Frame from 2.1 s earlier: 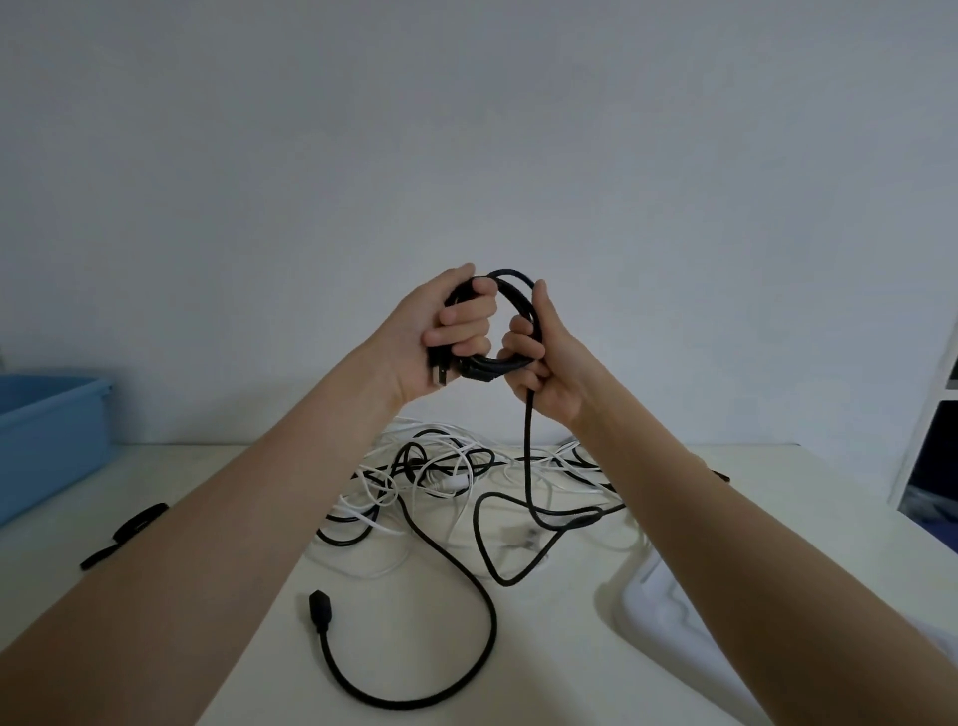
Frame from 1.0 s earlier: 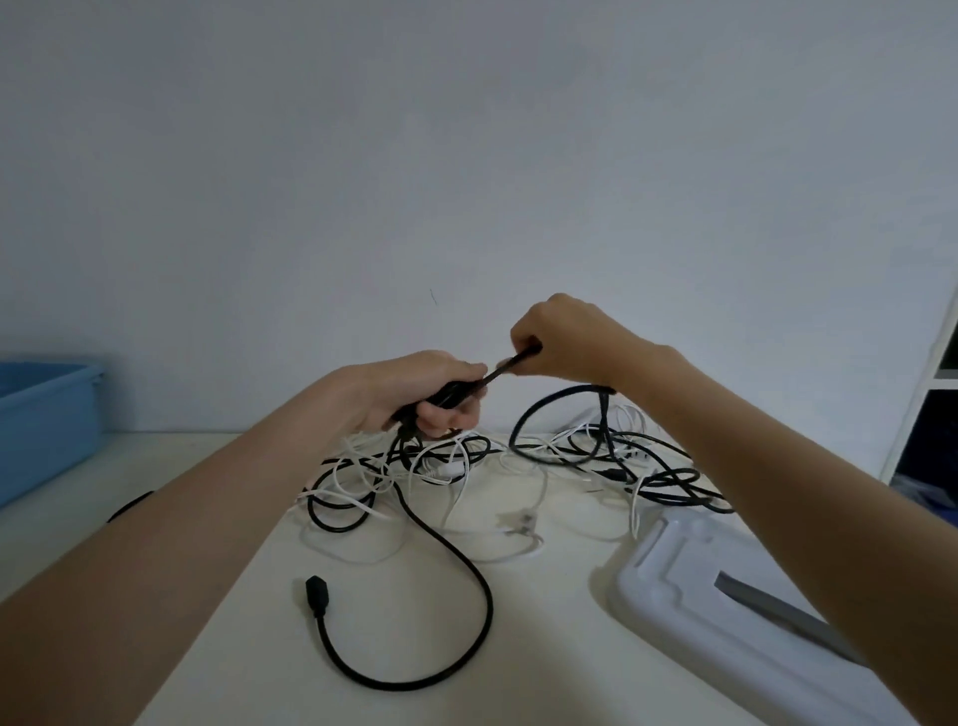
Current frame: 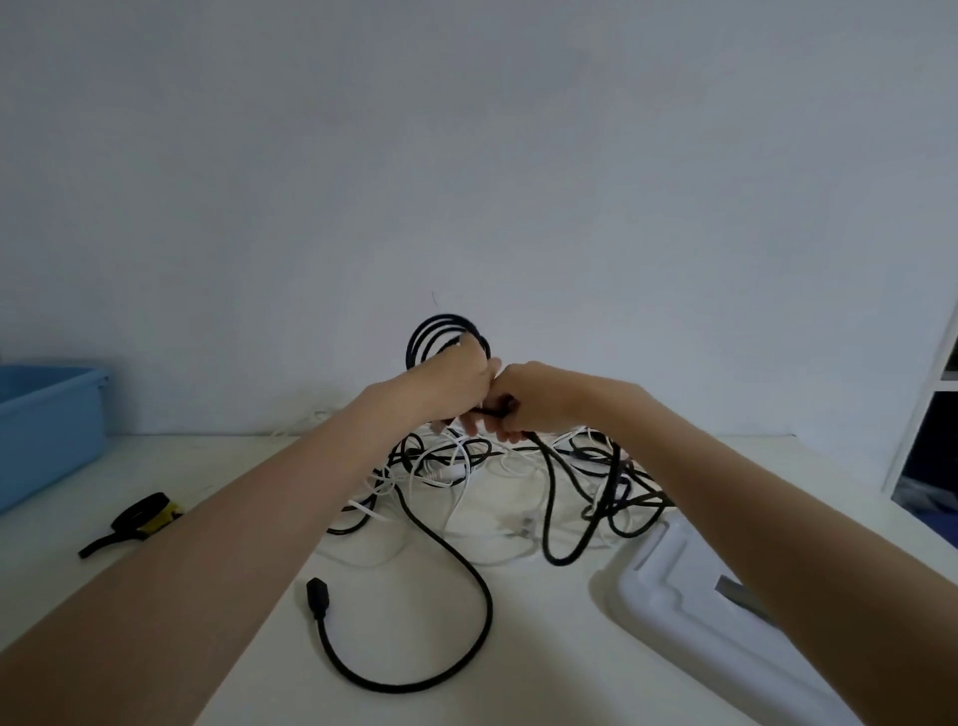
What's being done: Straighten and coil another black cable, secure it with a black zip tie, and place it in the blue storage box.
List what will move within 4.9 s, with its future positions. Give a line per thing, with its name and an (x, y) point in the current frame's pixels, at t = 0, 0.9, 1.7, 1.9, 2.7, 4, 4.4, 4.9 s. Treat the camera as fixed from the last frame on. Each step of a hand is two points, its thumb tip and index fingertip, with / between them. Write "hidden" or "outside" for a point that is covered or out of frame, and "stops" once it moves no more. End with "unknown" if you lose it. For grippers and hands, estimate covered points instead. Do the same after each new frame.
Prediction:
long black cable: (446, 341) (516, 414) (490, 375) (504, 296) (471, 368) (475, 401) (432, 376) (427, 373)
thin white cable: hidden hidden (523, 390) (527, 319) (489, 398) (489, 398) (396, 408) (382, 435)
left hand: (494, 355)/(469, 357) (403, 319)/(401, 351) (409, 276)/(408, 296) (390, 262)/(393, 288) (440, 326)/(431, 336) (381, 378)/(381, 387) (338, 291)/(352, 303) (350, 284)/(364, 296)
right hand: (512, 418)/(495, 431) (592, 354)/(562, 333) (534, 352)/(535, 366) (550, 247)/(531, 251) (536, 295)/(522, 304) (621, 192)/(603, 208) (627, 324)/(620, 346) (478, 348)/(492, 371)

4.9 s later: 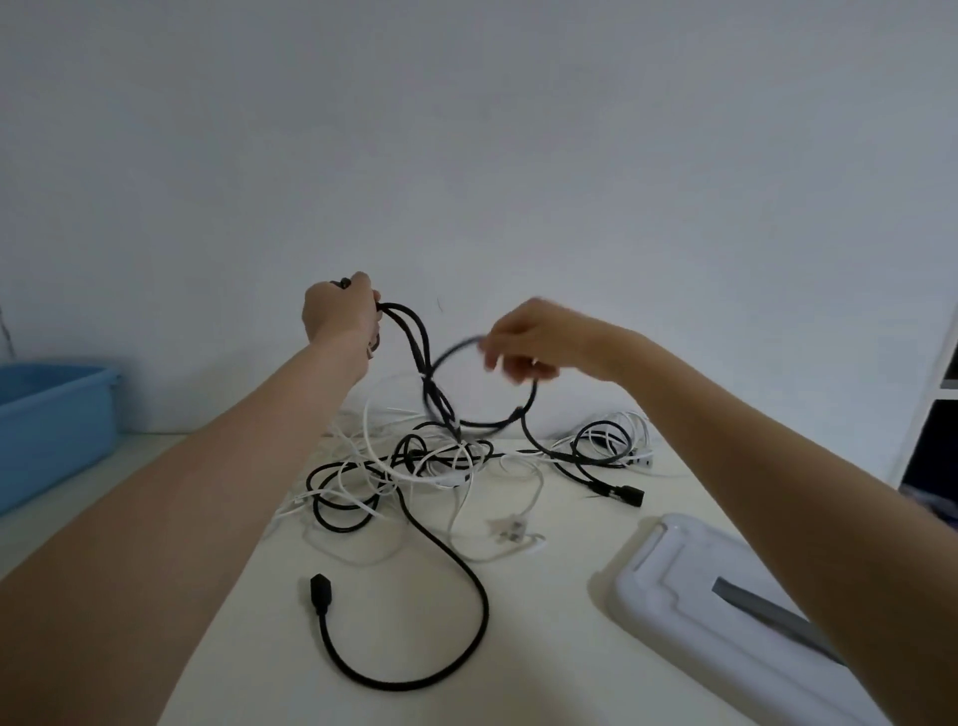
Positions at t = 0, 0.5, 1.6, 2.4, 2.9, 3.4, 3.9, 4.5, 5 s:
long black cable: (431, 374) (416, 342) (412, 331) (429, 346) (460, 347) (387, 300) (429, 399) (449, 362) (491, 331)
thin white cable: (386, 434) (416, 417) (556, 380) (540, 573) (540, 542) (539, 518) (511, 402) (556, 472) (466, 484)
left hand: (357, 287)/(371, 299) (337, 313)/(347, 320) (256, 263)/(272, 269) (411, 291)/(436, 313) (471, 279)/(493, 311) (395, 246)/(411, 263) (491, 356)/(488, 395) (464, 306)/(461, 329) (497, 299)/(479, 315)
right hand: (481, 350)/(494, 373) (657, 318)/(640, 318) (633, 415)/(630, 402) (426, 416)/(421, 429) (488, 316)/(503, 356) (448, 401)/(444, 412) (475, 347)/(469, 327) (448, 361)/(454, 370) (493, 342)/(495, 351)

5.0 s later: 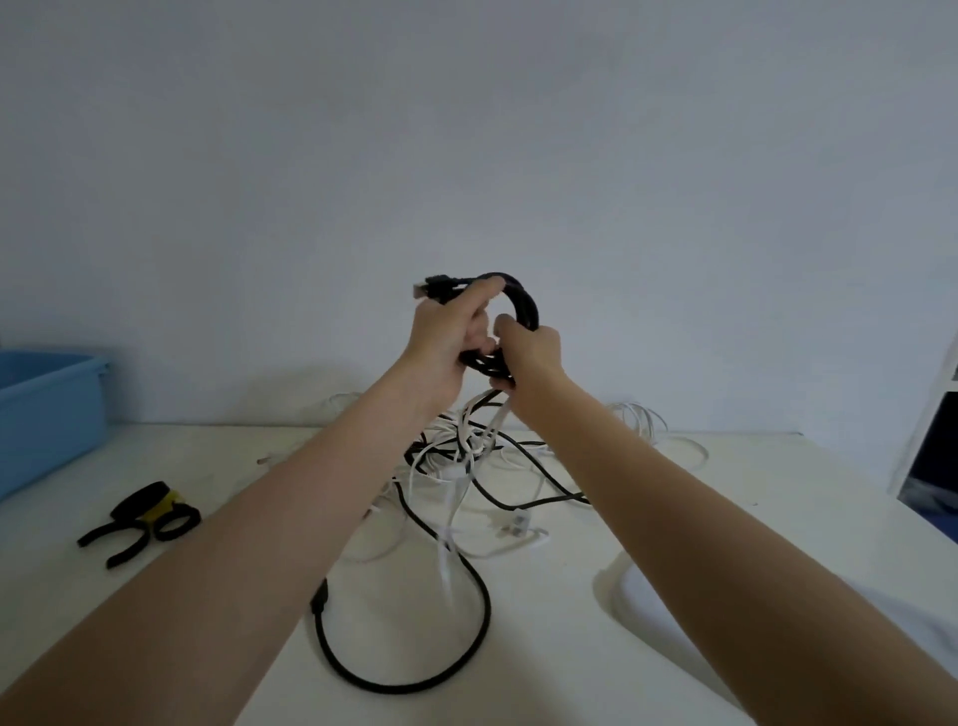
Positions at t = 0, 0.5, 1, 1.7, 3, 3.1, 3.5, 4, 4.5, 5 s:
long black cable: (494, 320) (472, 336) (469, 397) (460, 313) (413, 400) (417, 416) (345, 291) (308, 164) (389, 256) (399, 260)
thin white cable: (467, 479) (518, 463) (565, 464) (529, 481) (565, 454) (571, 440) (547, 359) (571, 401) (635, 474) (485, 302)
left hand: (501, 286)/(482, 303) (481, 289)/(470, 311) (506, 390)/(476, 382) (444, 242)/(448, 276) (474, 419)/(430, 441) (446, 451)/(406, 458) (369, 260)/(361, 280) (312, 119)/(312, 135) (408, 218)/(407, 229) (424, 224)/(421, 242)
right hand: (495, 331)/(498, 341) (477, 342)/(494, 352) (471, 361)/(502, 378) (487, 381)/(497, 387) (497, 389)/(506, 369) (500, 374)/(516, 357) (542, 350)/(552, 376) (596, 401)/(587, 399) (601, 510)/(615, 521) (515, 237)/(510, 238)

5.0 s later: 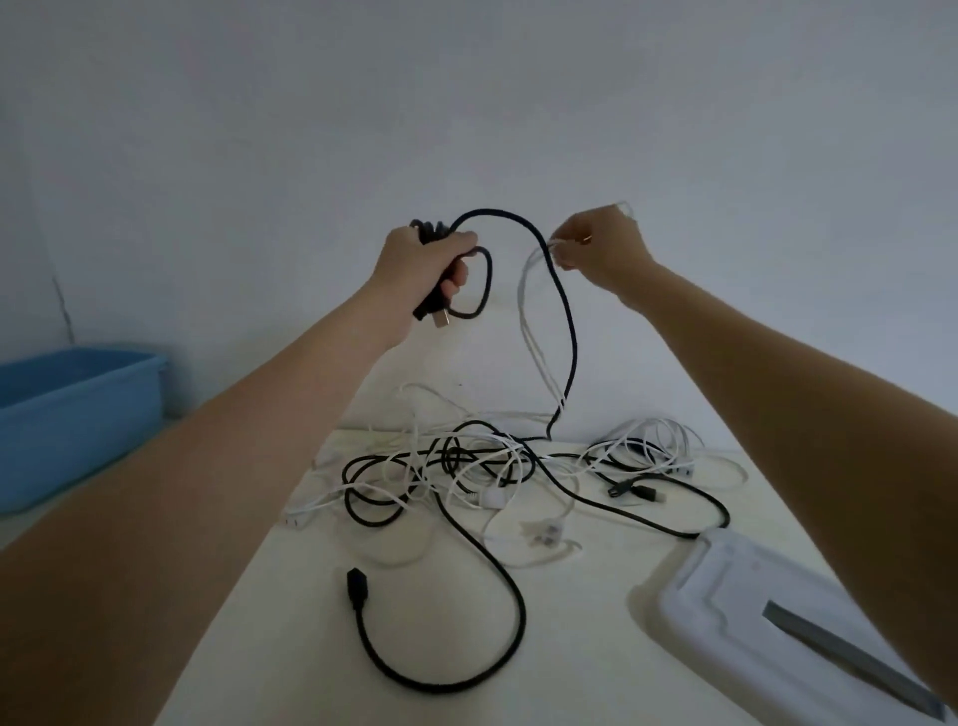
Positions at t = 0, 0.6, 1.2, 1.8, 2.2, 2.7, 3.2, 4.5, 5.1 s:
long black cable: (446, 272) (432, 273) (437, 249) (457, 330) (439, 302) (482, 382) (521, 313) (511, 400) (500, 380)
thin white cable: (528, 314) (491, 470) stops
left hand: (471, 239)/(468, 256) (443, 218)/(441, 244) (447, 197)/(447, 217) (479, 268)/(475, 288) (456, 255)/(455, 260) (510, 300)/(536, 377) (540, 268)/(544, 275) (581, 371)/(567, 396) (520, 336)/(531, 354)
right hand: (556, 251)/(551, 252) (487, 221)/(479, 281) (682, 116)/(653, 147) (645, 350)/(646, 377) (502, 423)/(527, 437) (545, 301)/(555, 324) (543, 310)/(534, 347) (542, 323)/(577, 343) (546, 341)/(512, 336)

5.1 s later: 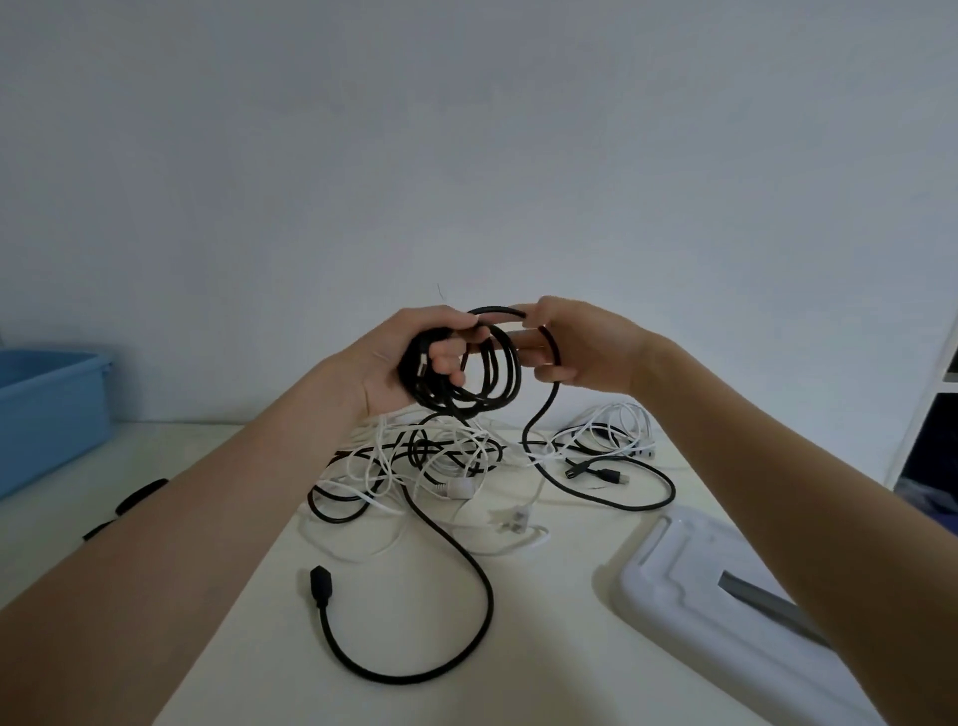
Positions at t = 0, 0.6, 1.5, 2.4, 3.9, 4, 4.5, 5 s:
long black cable: (461, 368) (475, 357) (473, 349) (444, 317) (447, 274) (432, 295) (455, 406) (481, 399)
left hand: (479, 323)/(492, 341) (488, 339)/(475, 342) (486, 276)/(470, 316) (480, 279)/(484, 305) (461, 220)/(470, 230) (472, 258)/(478, 271) (495, 319)/(477, 392) (510, 352)/(490, 379)
right hand: (506, 328)/(473, 324) (478, 350)/(490, 353) (487, 270)/(488, 335) (449, 358)/(486, 389) (466, 394)/(491, 406) (457, 374)/(465, 374) (474, 332)/(529, 326) (478, 360)/(490, 396)

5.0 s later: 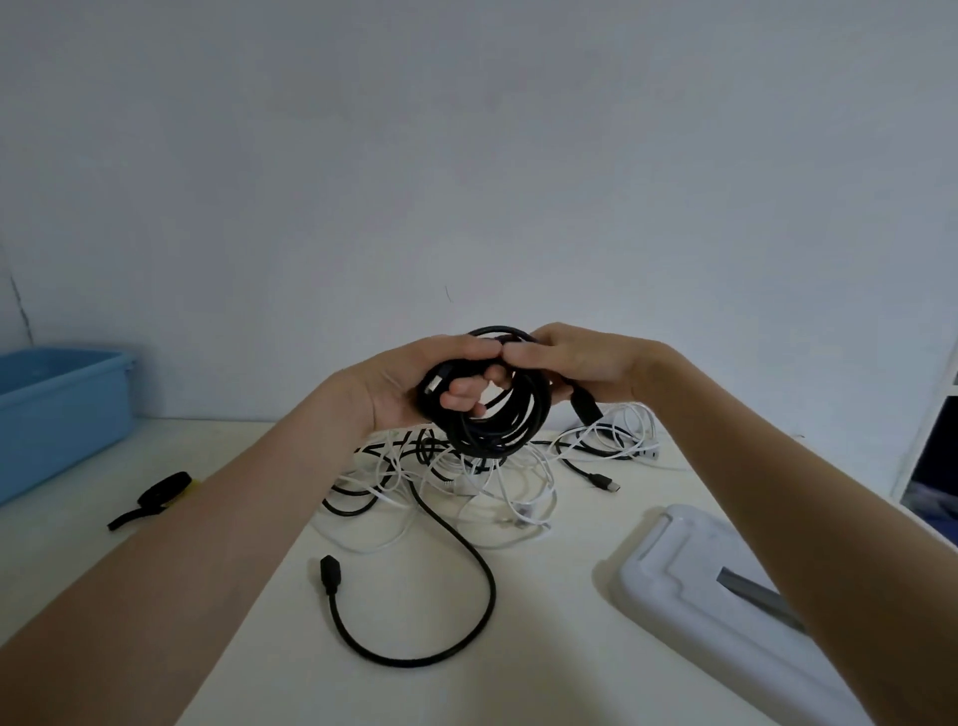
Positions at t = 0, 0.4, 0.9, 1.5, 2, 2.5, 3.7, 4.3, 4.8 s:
long black cable: (485, 395) (484, 366) (480, 369) (454, 358) (459, 401) (239, 453) (94, 475) (250, 455) (327, 476)
black cable tie strap: hidden hidden hidden hidden hidden (172, 523) (158, 469) (300, 408) (350, 394)
left hand: (514, 350)/(494, 376) (480, 293)/(484, 342) (473, 368)/(468, 353) (445, 354)/(452, 360) (446, 393)/(461, 388) (216, 360)/(241, 439) (126, 408)/(95, 449) (263, 419)/(257, 422) (333, 396)/(346, 443)
right hand: (482, 358)/(494, 393) (483, 356)/(483, 355) (488, 363)/(496, 364) (461, 356)/(468, 351) (461, 384)/(468, 378) (240, 422)/(249, 421) (167, 442)/(158, 451) (329, 371)/(321, 382) (356, 359)/(355, 364)

